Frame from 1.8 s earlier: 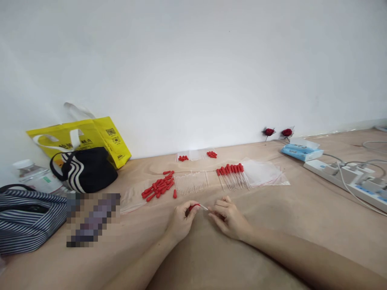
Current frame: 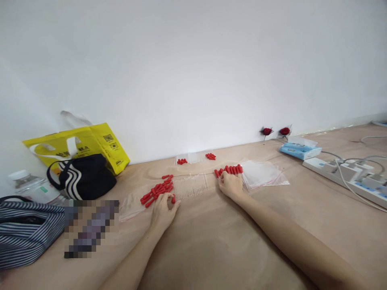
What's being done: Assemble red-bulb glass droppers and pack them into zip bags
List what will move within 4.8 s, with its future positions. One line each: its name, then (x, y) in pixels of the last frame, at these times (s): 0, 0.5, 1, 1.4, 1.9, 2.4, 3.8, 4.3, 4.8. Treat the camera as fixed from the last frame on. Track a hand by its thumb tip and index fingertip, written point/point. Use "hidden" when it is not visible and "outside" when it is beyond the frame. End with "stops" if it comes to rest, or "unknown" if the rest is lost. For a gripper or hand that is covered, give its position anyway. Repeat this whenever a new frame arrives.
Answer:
red rubber bulb: (174, 199) (184, 204) (189, 211) (194, 210) (195, 211) (195, 221) (192, 213) (211, 174) (208, 175)
clear glass dropper tube: hidden hidden (206, 181) (216, 207) (209, 211) (209, 219) (206, 210) (215, 183) hidden
left hand: (177, 201)/(173, 201) (184, 206)/(187, 200) (193, 210)/(195, 211) (195, 212)/(199, 209) (198, 212)/(202, 213) (201, 219)/(202, 224) (196, 214)/(196, 208) (164, 198)/(162, 193) (163, 195)/(163, 195)
right hand: (221, 178)/(223, 180) (211, 179)/(213, 181) (211, 178)/(211, 179) (223, 208)/(216, 205) (216, 216)/(208, 214) (217, 220)/(209, 220) (213, 209)/(212, 209) (215, 182)/(216, 183) (208, 181)/(210, 183)

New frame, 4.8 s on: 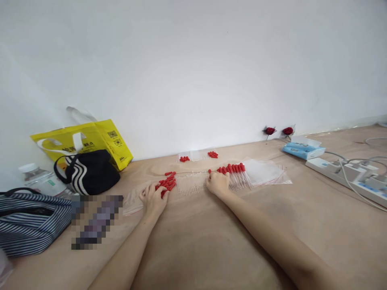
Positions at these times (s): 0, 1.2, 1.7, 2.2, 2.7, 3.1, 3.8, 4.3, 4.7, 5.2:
red rubber bulb: (158, 188) (197, 204) (199, 205) (196, 208) (197, 213) (197, 213) (194, 210) (219, 171) hidden hidden
clear glass dropper tube: (207, 181) (214, 201) (211, 204) (209, 208) (211, 212) (209, 210) (207, 208) (221, 181) hidden hidden
red rubber bulb: hidden hidden hidden hidden hidden hidden hidden hidden (158, 189) (189, 197)
left hand: (166, 191)/(166, 191) (200, 205)/(202, 206) (200, 205)/(204, 206) (201, 208)/(204, 207) (203, 212)/(207, 212) (204, 213)/(207, 215) (202, 210)/(205, 209) (177, 196)/(173, 188) (169, 193)/(166, 194) (187, 200)/(186, 201)
right hand: (210, 178)/(212, 180) (224, 204)/(215, 202) (220, 209)/(213, 208) (217, 213)/(213, 215) (218, 212)/(214, 217) (214, 210)/(210, 214) (212, 209)/(209, 210) (220, 180)/(220, 179) (219, 181)/(218, 180) (215, 179)/(215, 180)

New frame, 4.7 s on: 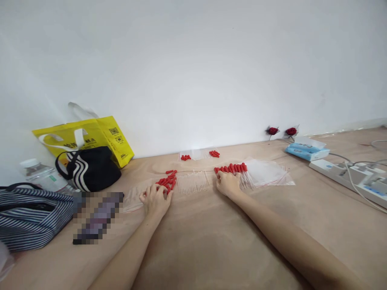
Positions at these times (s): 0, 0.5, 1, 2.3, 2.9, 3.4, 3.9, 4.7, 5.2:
red rubber bulb: (158, 187) (190, 196) (198, 209) (196, 202) (199, 209) (199, 213) (196, 209) (217, 172) hidden
clear glass dropper tube: hidden hidden (206, 180) (208, 202) (210, 210) (211, 211) (208, 207) (220, 183) hidden
left hand: (170, 191)/(167, 193) (188, 198)/(187, 199) (200, 210)/(202, 207) (199, 204)/(202, 203) (202, 210)/(205, 213) (206, 213)/(205, 219) (202, 208)/(202, 213) (169, 191)/(167, 189) (170, 187)/(170, 188)
right hand: (220, 180)/(219, 180) (216, 178)/(216, 179) (211, 176)/(211, 178) (216, 206)/(208, 205) (217, 209)/(210, 211) (215, 211)/(214, 216) (214, 209)/(211, 211) (223, 182)/(222, 179) (209, 178)/(211, 180)

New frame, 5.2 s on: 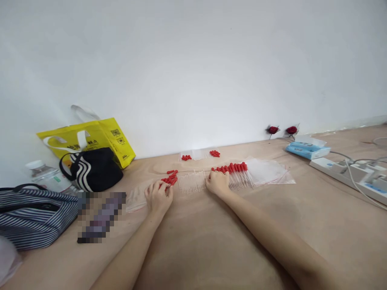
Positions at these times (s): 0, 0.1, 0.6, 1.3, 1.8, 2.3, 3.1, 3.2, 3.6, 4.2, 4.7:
red rubber bulb: (167, 188) (182, 186) (197, 213) (197, 208) (199, 202) (197, 204) (199, 211) (201, 212) (198, 206) (210, 171) hidden
clear glass dropper tube: hidden (204, 181) (209, 176) (220, 197) (212, 201) (210, 206) (211, 207) (211, 208) (210, 207) (212, 181) hidden
left hand: (171, 187)/(170, 188) (177, 191)/(177, 192) (201, 215)/(205, 209) (199, 210)/(204, 205) (201, 203)/(204, 204) (201, 204)/(204, 206) (204, 210)/(204, 215) (205, 211)/(205, 217) (201, 210)/(200, 198) (165, 191)/(163, 189) (170, 189)/(169, 185)
right hand: (209, 178)/(211, 180) (208, 177)/(210, 179) (213, 176)/(213, 175) (232, 198)/(225, 199) (220, 204)/(218, 207) (217, 211)/(218, 217) (216, 206)/(215, 211) (216, 207)/(216, 214) (215, 208)/(214, 212) (213, 180)/(213, 176) (207, 178)/(209, 179)

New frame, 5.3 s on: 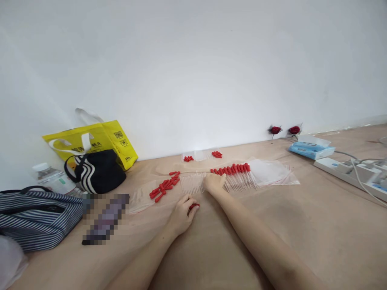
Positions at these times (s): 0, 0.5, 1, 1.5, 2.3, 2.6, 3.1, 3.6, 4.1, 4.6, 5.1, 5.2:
red rubber bulb: (194, 206) (198, 201) (203, 206) (201, 208) (206, 218) (205, 216) (220, 172) (216, 172) hidden hidden hidden hidden
clear glass dropper tube: (204, 183) (219, 192) (216, 201) (214, 208) (218, 216) (217, 214) (222, 182) (218, 181) hidden hidden hidden hidden
red rubber bulb: hidden hidden hidden hidden hidden hidden hidden hidden (163, 189) (197, 196) (204, 207) (205, 208)
clear glass dropper tube: hidden hidden hidden hidden hidden hidden hidden hidden (203, 184) (203, 181) (225, 194) (221, 200)
left hand: (197, 206)/(199, 208) (199, 203)/(203, 200) (207, 207)/(209, 207) (207, 207)/(209, 212) (214, 217)/(214, 223) (213, 214)/(212, 220) (176, 193)/(172, 187) (165, 192)/(164, 191) (165, 190)/(165, 190) (193, 200)/(197, 199) (205, 213)/(209, 204) (208, 211)/(209, 203)
right hand: (208, 179)/(208, 182) (225, 190)/(222, 191) (225, 203)/(222, 207) (223, 210)/(220, 214) (224, 214)/(222, 221) (222, 213)/(221, 219) (221, 180)/(220, 181) (217, 177)/(218, 177) (206, 180)/(209, 184) (206, 179)/(209, 182) (233, 200)/(225, 196) (231, 203)/(223, 202)

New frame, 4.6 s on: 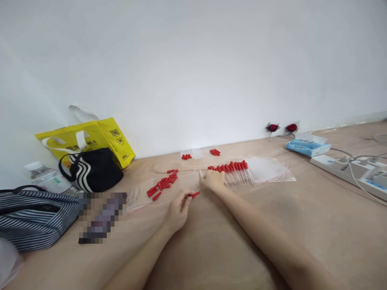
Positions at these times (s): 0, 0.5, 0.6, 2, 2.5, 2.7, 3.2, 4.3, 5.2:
red rubber bulb: (195, 194) (202, 204) (202, 205) (202, 210) (204, 211) (201, 207) (221, 169) hidden hidden
clear glass dropper tube: (201, 179) (222, 191) (218, 198) (215, 208) (214, 209) (211, 207) (223, 178) hidden hidden
clear glass dropper tube: hidden hidden hidden hidden hidden hidden hidden (200, 180) (213, 200)
left hand: (190, 198)/(194, 197) (203, 211)/(206, 202) (205, 208)/(207, 200) (208, 210)/(209, 214) (209, 210)/(210, 215) (206, 207)/(208, 208) (161, 196)/(157, 194) (195, 203)/(198, 204) (201, 203)/(206, 202)
right hand: (204, 177)/(207, 180) (231, 198)/(223, 193) (228, 201)/(220, 199) (221, 210)/(216, 210) (218, 209)/(216, 212) (216, 210)/(214, 210) (220, 174)/(220, 173) (206, 176)/(205, 177) (222, 204)/(215, 203)

